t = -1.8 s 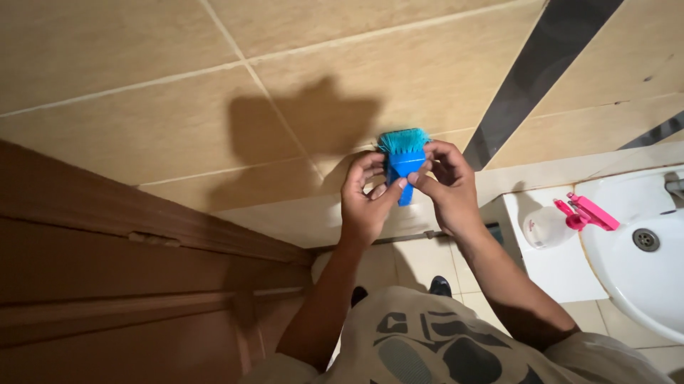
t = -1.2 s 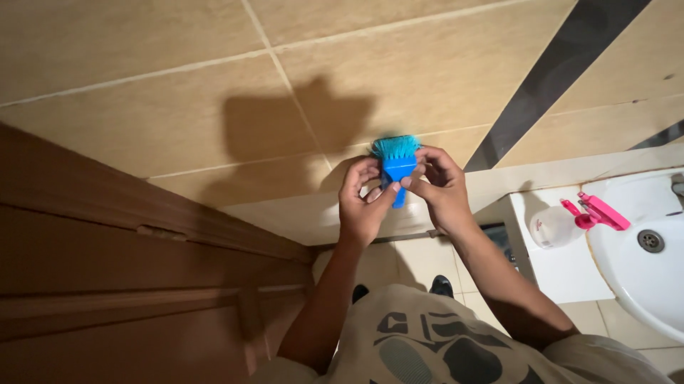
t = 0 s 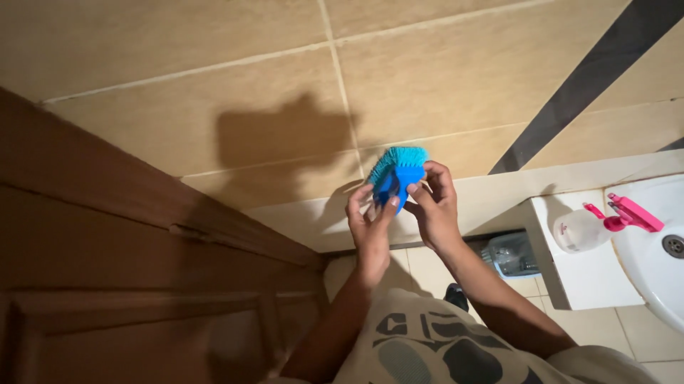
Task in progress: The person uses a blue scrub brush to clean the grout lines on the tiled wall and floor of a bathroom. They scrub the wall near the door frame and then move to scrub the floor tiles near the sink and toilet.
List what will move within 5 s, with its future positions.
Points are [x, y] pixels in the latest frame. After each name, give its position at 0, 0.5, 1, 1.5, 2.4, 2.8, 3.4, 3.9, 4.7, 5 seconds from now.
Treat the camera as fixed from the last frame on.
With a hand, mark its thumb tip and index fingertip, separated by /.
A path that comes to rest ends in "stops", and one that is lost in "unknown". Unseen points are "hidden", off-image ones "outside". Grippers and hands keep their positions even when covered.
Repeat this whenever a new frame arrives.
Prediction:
blue scrub brush: [399, 176] [391, 175] [407, 173] [437, 166] [443, 167] [418, 173] [386, 179] [401, 176] [475, 163] [498, 159]
left hand: [392, 201]/[370, 185] [388, 199]/[361, 182] [407, 198]/[379, 184] [438, 192]/[407, 177] [445, 195]/[414, 178] [420, 201]/[389, 186] [387, 208]/[359, 193] [401, 204]/[373, 189] [469, 193]/[440, 175] [490, 188]/[461, 173]
right hand: [411, 188]/[423, 166] [403, 187]/[435, 157] [423, 183]/[433, 164] [453, 182]/[474, 155] [456, 186]/[481, 154] [431, 192]/[450, 160] [398, 198]/[417, 166] [413, 196]/[433, 162] [482, 186]/[515, 148] [503, 184]/[544, 143]

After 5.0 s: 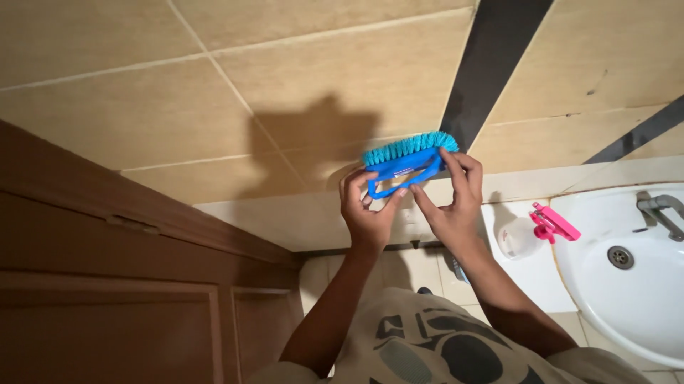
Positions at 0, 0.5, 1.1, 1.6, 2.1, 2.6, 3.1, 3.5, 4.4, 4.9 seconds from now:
blue scrub brush: [408, 163] [421, 161] [399, 163] [367, 168] [338, 173] [331, 175] [354, 172] [379, 171] [409, 168] [393, 168]
left hand: [404, 190]/[376, 175] [416, 188]/[387, 172] [397, 191]/[368, 175] [366, 194]/[337, 178] [339, 200]/[310, 185] [331, 202]/[303, 185] [354, 199]/[326, 181] [377, 196]/[349, 178] [408, 193]/[381, 176] [390, 194]/[364, 177]
right hand: [413, 187]/[442, 149] [426, 184]/[455, 148] [405, 186]/[431, 150] [376, 189]/[395, 156] [346, 194]/[361, 161] [339, 197]/[358, 165] [363, 195]/[384, 163] [387, 193]/[412, 160] [417, 190]/[444, 157] [401, 191]/[426, 157]

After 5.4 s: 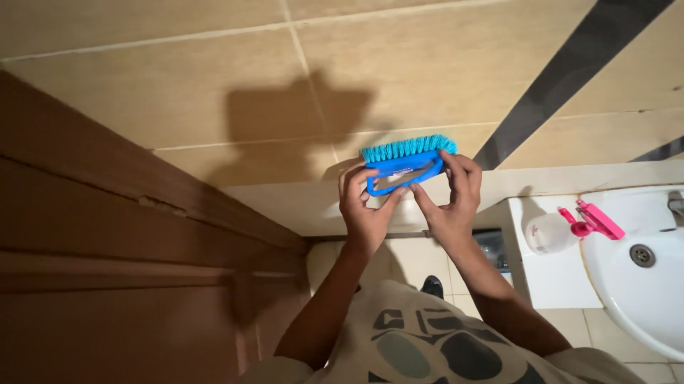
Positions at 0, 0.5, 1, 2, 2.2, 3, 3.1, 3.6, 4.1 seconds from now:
blue scrub brush: [406, 163] [376, 166] [373, 158] [408, 169] [414, 184] [451, 258] [460, 269] [515, 326] [541, 358]
left hand: [403, 190]/[376, 171] [373, 193]/[345, 175] [372, 188]/[346, 171] [400, 197]/[391, 182] [402, 213]/[399, 202] [425, 283]/[429, 266] [433, 296]/[438, 278] [484, 355]/[491, 330] outside/[523, 366]
right hand: [414, 186]/[442, 153] [382, 189]/[406, 155] [379, 180]/[397, 149] [411, 191]/[429, 167] [413, 207]/[434, 185] [436, 277]/[466, 266] [444, 287]/[473, 276] [494, 350]/[530, 338] [521, 383]/[534, 367]

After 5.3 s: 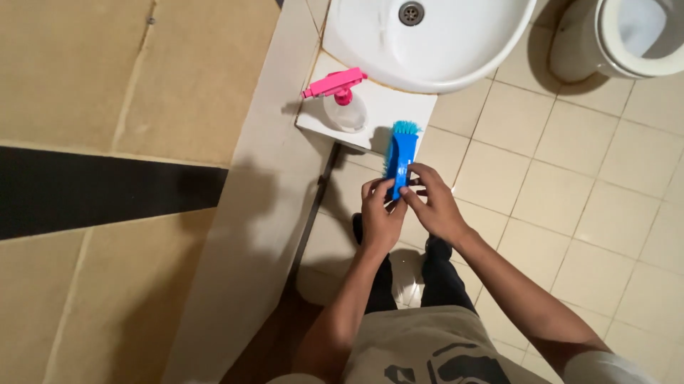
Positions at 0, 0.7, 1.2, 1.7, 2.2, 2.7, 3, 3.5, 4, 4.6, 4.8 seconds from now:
blue scrub brush: [401, 158] [398, 164] [412, 159] [409, 149] [416, 133] [414, 134] [411, 142] [410, 144] [410, 123] [405, 129] [406, 131]
left hand: [407, 195]/[396, 179] [401, 201]/[393, 184] [417, 194]/[407, 179] [415, 188]/[400, 169] [414, 173]/[405, 158] [409, 173]/[399, 159] [404, 182]/[396, 166] [400, 183]/[394, 169] [398, 162]/[397, 141] [392, 171]/[390, 148] [392, 172]/[391, 150]
right hand: [402, 190]/[407, 166] [400, 194]/[411, 154] [416, 188]/[417, 148] [413, 175]/[402, 150] [414, 170]/[411, 131] [403, 172]/[409, 132] [401, 179]/[406, 140] [400, 181]/[402, 143] [398, 157]/[405, 118] [392, 164]/[400, 126] [394, 165]/[400, 129]

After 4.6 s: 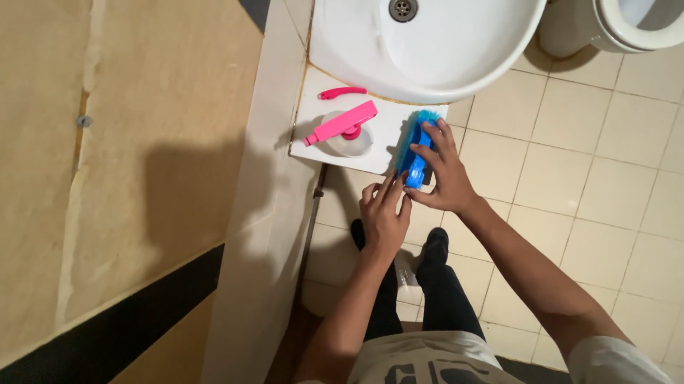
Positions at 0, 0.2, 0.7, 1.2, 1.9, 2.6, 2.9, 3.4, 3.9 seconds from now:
blue scrub brush: [418, 149] [420, 151] [415, 136] [414, 145] [414, 153] [416, 148] [414, 158] [418, 161] [436, 140]
left hand: [407, 197]/[404, 173] [408, 198]/[405, 175] [411, 176]/[407, 154] [413, 187]/[407, 167] [411, 195]/[405, 174] [412, 193]/[404, 168] [411, 204]/[403, 179] [414, 205]/[406, 181] [428, 183]/[424, 157]
right hand: [406, 189]/[413, 146] [409, 190]/[413, 150] [411, 178]/[409, 137] [412, 187]/[407, 146] [411, 196]/[408, 155] [409, 188]/[409, 147] [409, 198]/[407, 158] [411, 201]/[411, 160] [425, 179]/[430, 137]

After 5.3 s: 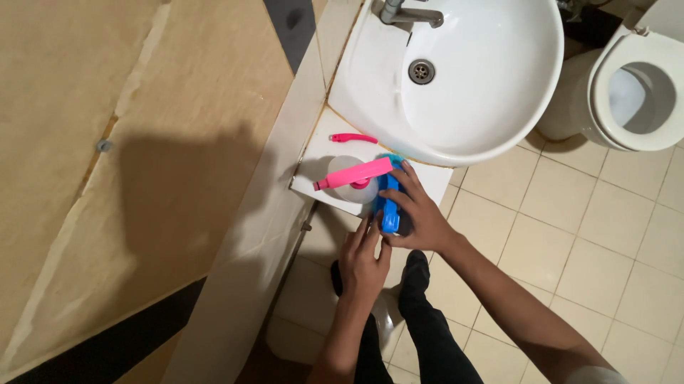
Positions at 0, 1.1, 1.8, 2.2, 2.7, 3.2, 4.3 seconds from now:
blue scrub brush: [390, 196] [406, 211] [400, 190] [403, 199] [412, 215] [423, 214] [423, 235]
left hand: [386, 238]/[380, 214] [407, 251]/[392, 227] [402, 229]/[391, 203] [409, 240]/[396, 212] [416, 257]/[404, 229] [421, 257]/[414, 228] [410, 254]/[414, 245]
right hand: [385, 233]/[382, 195] [422, 252]/[399, 210] [405, 227]/[390, 191] [415, 239]/[396, 201] [423, 258]/[405, 215] [430, 256]/[419, 214] [425, 275]/[420, 235]

